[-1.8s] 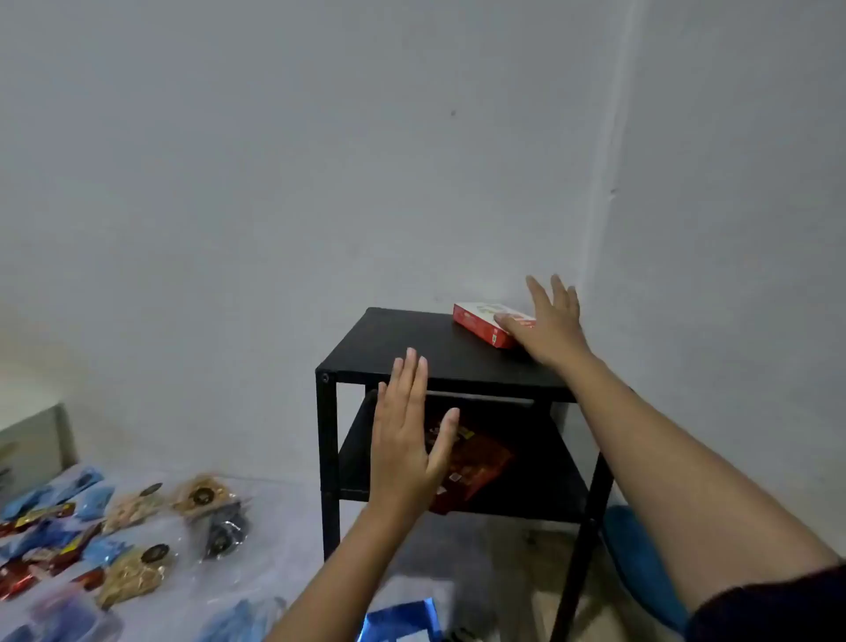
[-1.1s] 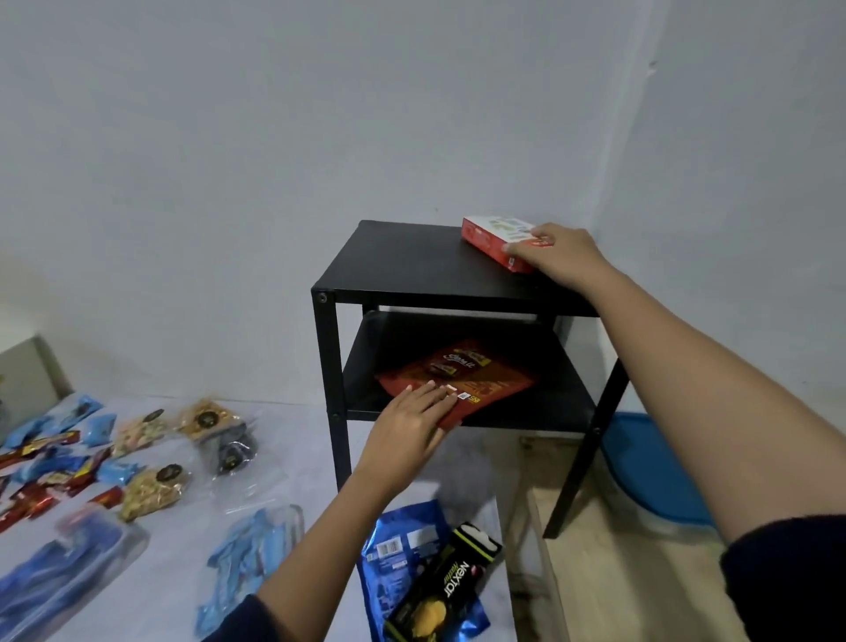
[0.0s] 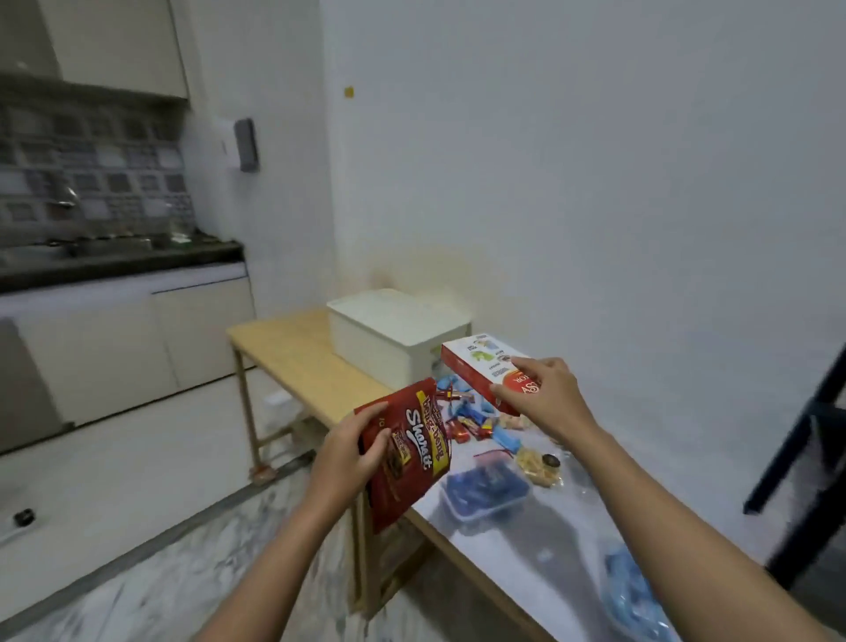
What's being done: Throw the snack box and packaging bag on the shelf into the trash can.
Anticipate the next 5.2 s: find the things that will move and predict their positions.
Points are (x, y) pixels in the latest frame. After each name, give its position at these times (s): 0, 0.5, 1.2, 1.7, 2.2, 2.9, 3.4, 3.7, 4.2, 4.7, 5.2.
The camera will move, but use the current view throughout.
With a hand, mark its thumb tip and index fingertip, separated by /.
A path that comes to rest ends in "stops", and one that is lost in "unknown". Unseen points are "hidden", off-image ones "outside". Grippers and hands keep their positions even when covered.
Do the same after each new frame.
red and white snack box: (486, 369) (229, 405) (39, 640) outside hidden hidden hidden hidden hidden hidden hidden
red snack pouch: (406, 450) (170, 474) outside outside outside hidden hidden hidden hidden hidden hidden
left hand: (386, 430)/(384, 402) (160, 488)/(126, 468) outside outside outside (101, 409)/(83, 398) (387, 412)/(391, 385) (577, 522)/(579, 481) outside outside outside
right hand: (487, 387)/(507, 359) (231, 419)/(236, 397) outside/(54, 624) outside outside (151, 388)/(157, 377) (442, 429)/(456, 409) (684, 572)/(704, 550) outside outside outside

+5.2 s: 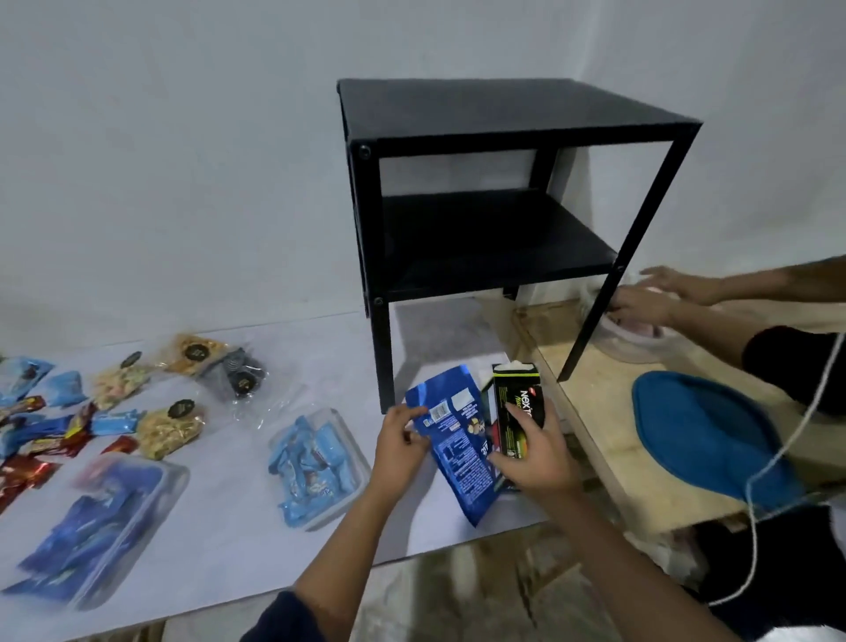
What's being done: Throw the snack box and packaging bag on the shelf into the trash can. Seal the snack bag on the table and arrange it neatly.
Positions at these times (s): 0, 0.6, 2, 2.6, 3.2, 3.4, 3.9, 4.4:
blue snack pouch: (457, 438) (53, 625) outside outside outside outside hidden hidden
black and green snack box: (516, 417) (168, 526) outside outside hidden hidden hidden hidden
left hand: (424, 440)/(428, 414) outside unknown
right hand: (486, 454)/(507, 401) outside/(94, 544) outside outside outside unknown

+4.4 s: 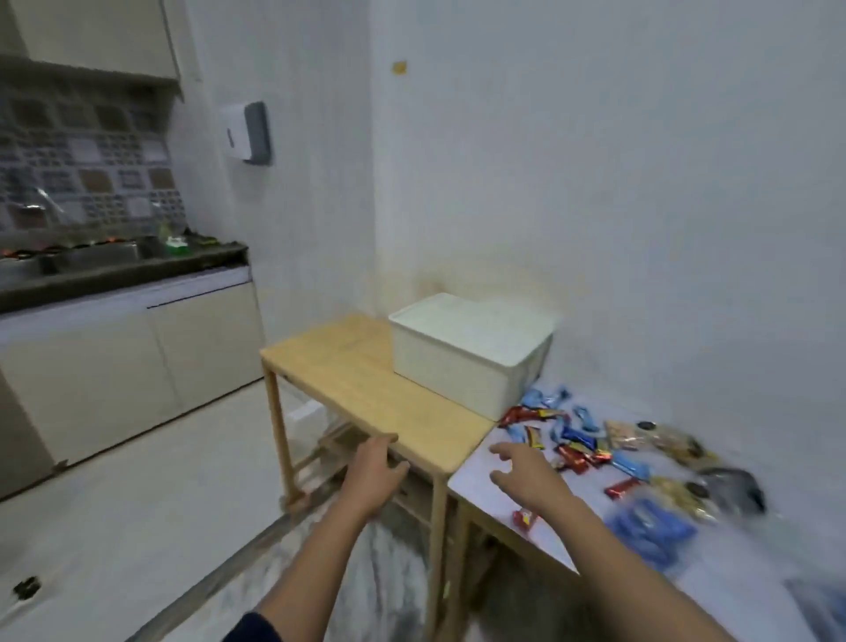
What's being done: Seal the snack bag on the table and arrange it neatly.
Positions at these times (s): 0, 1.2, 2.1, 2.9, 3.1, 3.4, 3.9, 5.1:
clear zip bag of pastel snacks: (631, 434) (639, 453) (647, 467) (707, 387) (711, 388) (699, 378) (693, 377) (699, 373)
left hand: (403, 462)/(396, 436) (662, 411)/(654, 396) (663, 388)/(666, 391) (722, 310)/(726, 311) (722, 309)/(726, 311) (716, 301)/(723, 305) stops
right hand: (486, 472)/(482, 447) (750, 452)/(740, 442) (705, 414)/(702, 414) (764, 329)/(764, 334) (766, 326)/(767, 330) (749, 318)/(749, 324) (732, 312)/(732, 317) (744, 312)/(743, 315)

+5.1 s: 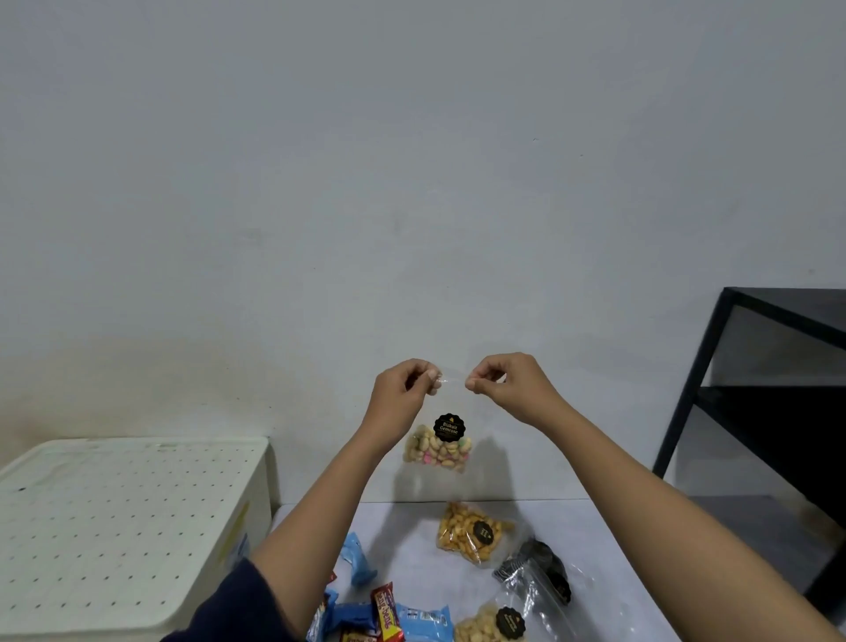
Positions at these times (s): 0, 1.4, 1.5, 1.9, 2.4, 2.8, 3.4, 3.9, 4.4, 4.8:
clear zip bag of pastel snacks: (444, 432) (446, 445) (444, 451) (458, 462) (451, 474) (478, 530) (481, 570) (486, 571) stops
left hand: (431, 370)/(439, 379) (442, 390)/(446, 388) (451, 397)/(454, 398) (456, 401)/(463, 407) (458, 413)/(462, 418) (459, 484)/(449, 492) (471, 547)/(478, 554) (474, 549)/(480, 549) (484, 549)/(491, 551) (481, 548)/(490, 554)
right hand: (467, 383)/(468, 388) (481, 399)/(480, 406) (472, 410)/(470, 412) (480, 416)/(479, 424) (474, 423)/(474, 430) (480, 499)/(476, 502) (480, 560)/(478, 559) (486, 555)/(483, 557) (497, 559)/(495, 565) (506, 554)/(499, 563)

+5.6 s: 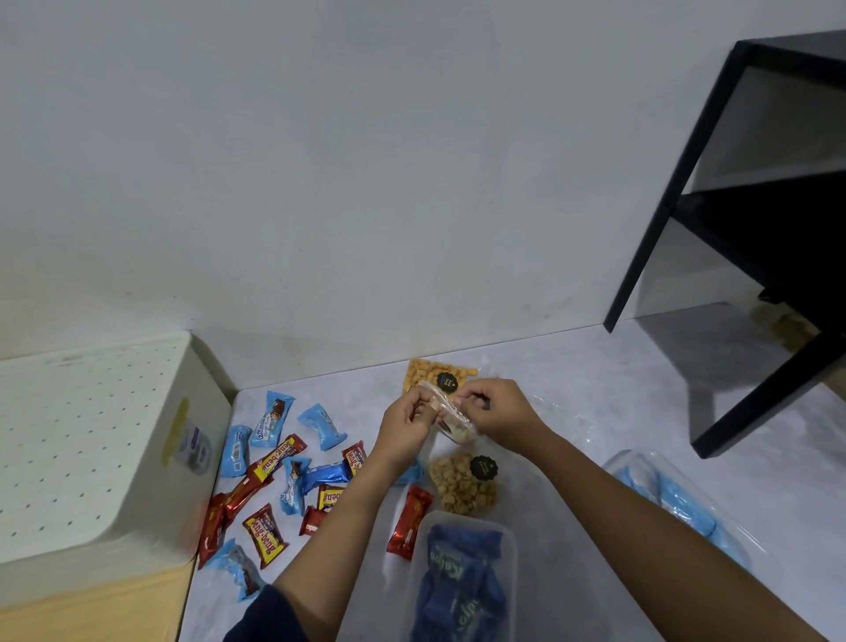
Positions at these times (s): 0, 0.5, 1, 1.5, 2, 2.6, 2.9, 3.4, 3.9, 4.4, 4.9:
clear zip bag of pastel snacks: (449, 417) (454, 412) (511, 331) (554, 317) (552, 325) stops
clear zip bag of dark snacks: (504, 411) (504, 411) (504, 411) (504, 411) (504, 411) (504, 411) (511, 412) (480, 395) (475, 413) (472, 415) (466, 414)
left hand: (435, 405)/(443, 409) (442, 392)/(426, 375) (522, 340)/(481, 291) (544, 332)/(529, 286) (535, 343)/(528, 315) (561, 410)/(571, 407) (545, 376)/(548, 378) (457, 363)/(460, 360) (439, 370)/(446, 364) (433, 372)/(439, 365) (428, 375)/(429, 366)
right hand: (457, 401)/(450, 408) (469, 386)/(458, 383) (552, 290)/(547, 277) (589, 278)/(592, 271) (602, 308)/(611, 291) (577, 434)/(587, 421) (574, 389)/(575, 385) (526, 356)/(524, 353) (509, 367)/(508, 371) (491, 373)/(493, 374) (489, 374)/(488, 371)

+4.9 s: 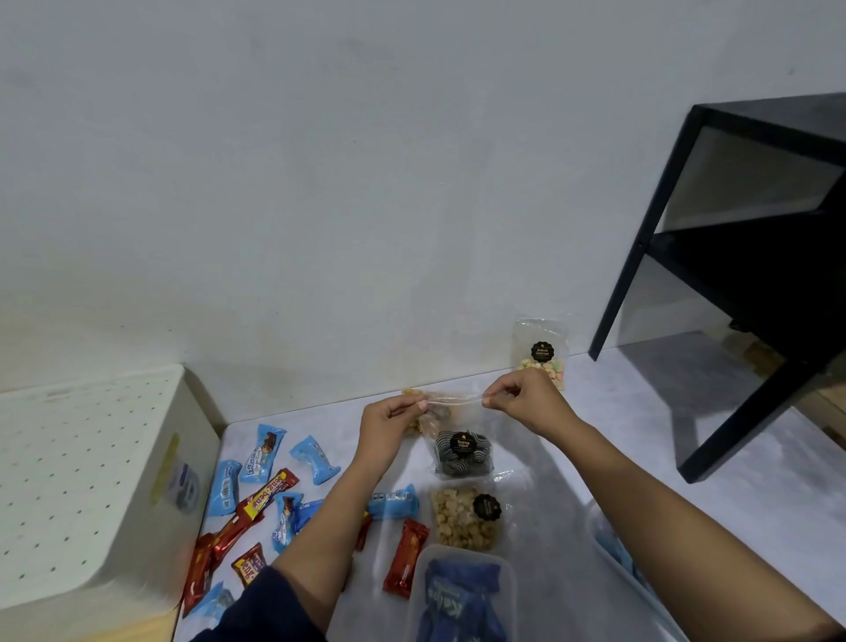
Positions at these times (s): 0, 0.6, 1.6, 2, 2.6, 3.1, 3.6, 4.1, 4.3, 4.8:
left hand: (424, 405)/(424, 396) (427, 406)/(430, 395) (422, 398)/(429, 399) (416, 400)/(425, 400) (426, 399)/(434, 399) (430, 405)/(434, 398) (423, 407)/(433, 403) (424, 407)/(434, 405) (417, 402)/(428, 404) (432, 397)/(432, 411)
right hand: (483, 403)/(482, 401) (474, 404)/(474, 407) (451, 404)/(446, 406) (444, 403)/(440, 404) (440, 404)/(448, 405) (434, 402)/(446, 406) (438, 405)/(441, 406) (436, 405)/(441, 411) (438, 404)/(441, 406) (462, 407)/(463, 411)

